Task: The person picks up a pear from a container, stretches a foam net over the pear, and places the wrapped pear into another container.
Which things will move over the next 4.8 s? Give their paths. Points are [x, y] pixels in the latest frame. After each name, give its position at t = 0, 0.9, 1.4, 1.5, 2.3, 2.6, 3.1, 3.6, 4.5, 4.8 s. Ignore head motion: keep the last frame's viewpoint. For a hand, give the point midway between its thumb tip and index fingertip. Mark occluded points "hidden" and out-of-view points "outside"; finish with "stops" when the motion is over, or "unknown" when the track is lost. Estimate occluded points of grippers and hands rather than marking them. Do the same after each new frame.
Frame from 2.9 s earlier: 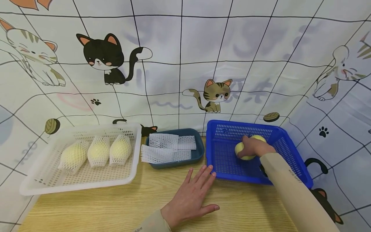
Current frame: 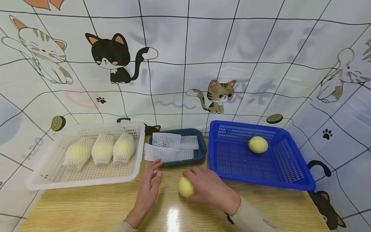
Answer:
white foam net sleeve: [160, 153] [160, 153] [160, 153] [160, 153] [160, 153] [160, 153] [161, 154] [164, 148] [173, 156] [173, 160]
left hand: [164, 167] [164, 169] [163, 167] [164, 167] [165, 161] [162, 161] [162, 160] [161, 151] [169, 167] [172, 171]
right hand: [189, 188] [181, 189] [179, 185] [180, 180] [191, 169] [192, 168] [193, 169] [195, 167] [193, 166] [191, 161]

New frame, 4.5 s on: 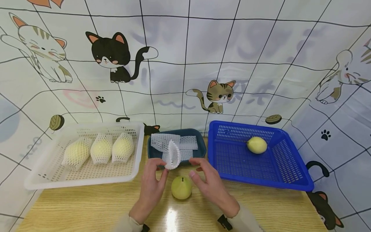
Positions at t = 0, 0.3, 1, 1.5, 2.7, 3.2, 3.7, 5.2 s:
white foam net sleeve: [172, 155] [172, 160] [175, 167] [170, 177] [185, 188] [176, 189] [183, 186] [182, 183]
left hand: [168, 166] [171, 170] [174, 173] [172, 173] [179, 171] [179, 170] [179, 173] [175, 175]
right hand: [192, 166] [190, 161] [186, 160] [190, 160] [193, 164] [190, 170] [198, 171] [191, 171]

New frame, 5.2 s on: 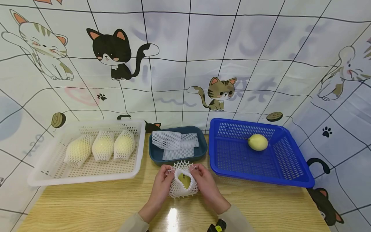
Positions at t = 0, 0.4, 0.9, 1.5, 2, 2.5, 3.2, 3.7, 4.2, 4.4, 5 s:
left hand: [176, 172] [176, 173] [177, 170] [175, 173] [174, 174] [175, 176] [175, 177] [175, 181] [178, 183] [185, 183] [185, 185]
right hand: [192, 168] [193, 169] [194, 170] [194, 175] [195, 174] [195, 174] [195, 177] [196, 180] [196, 180] [189, 182] [187, 187]

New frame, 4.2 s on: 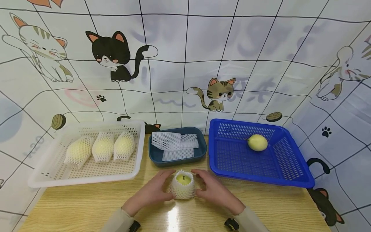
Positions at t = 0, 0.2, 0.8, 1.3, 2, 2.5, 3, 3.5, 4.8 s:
yellow pear: [183, 185] [183, 185] [184, 184] [183, 180] [177, 174] [179, 171] [179, 169] [183, 171] [188, 168]
white foam net sleeve: [183, 186] [183, 186] [184, 184] [183, 178] [178, 173] [179, 171] [179, 169] [184, 170] [188, 168]
left hand: [178, 184] [185, 184] [185, 185] [183, 177] [178, 170] [180, 169] [179, 166] [184, 166] [178, 173]
right hand: [195, 181] [189, 183] [187, 188] [189, 180] [191, 186] [191, 181] [189, 186] [194, 163] [194, 160]

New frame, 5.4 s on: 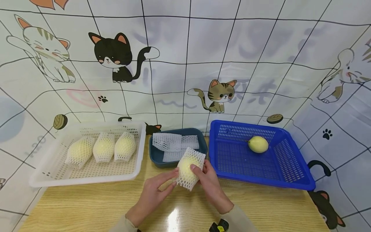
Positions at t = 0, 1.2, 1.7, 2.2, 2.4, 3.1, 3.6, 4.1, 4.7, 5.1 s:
yellow pear: [189, 168] [176, 172] [167, 167] [140, 157] [128, 154] [119, 149] [123, 154] [127, 159] [127, 163] [126, 165]
white foam net sleeve: [190, 168] [176, 173] [167, 168] [141, 157] [129, 154] [120, 148] [125, 153] [128, 158] [128, 161] [126, 163]
left hand: [178, 179] [179, 166] [170, 163] [143, 153] [132, 150] [120, 148] [125, 153] [126, 159] [127, 159] [125, 154]
right hand: [196, 163] [190, 163] [191, 160] [173, 170] [161, 176] [141, 183] stops

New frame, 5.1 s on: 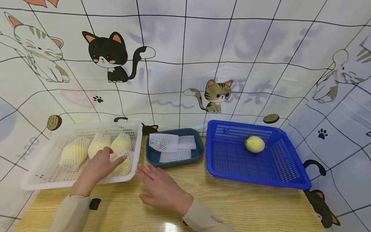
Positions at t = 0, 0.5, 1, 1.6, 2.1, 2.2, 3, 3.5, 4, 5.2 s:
left hand: [121, 155] [130, 146] [177, 169] [215, 192] [216, 191] unknown
right hand: [140, 183] [164, 175] [201, 166] [237, 151] [250, 137] [252, 135] [252, 135] [252, 138] [253, 141] [255, 140]

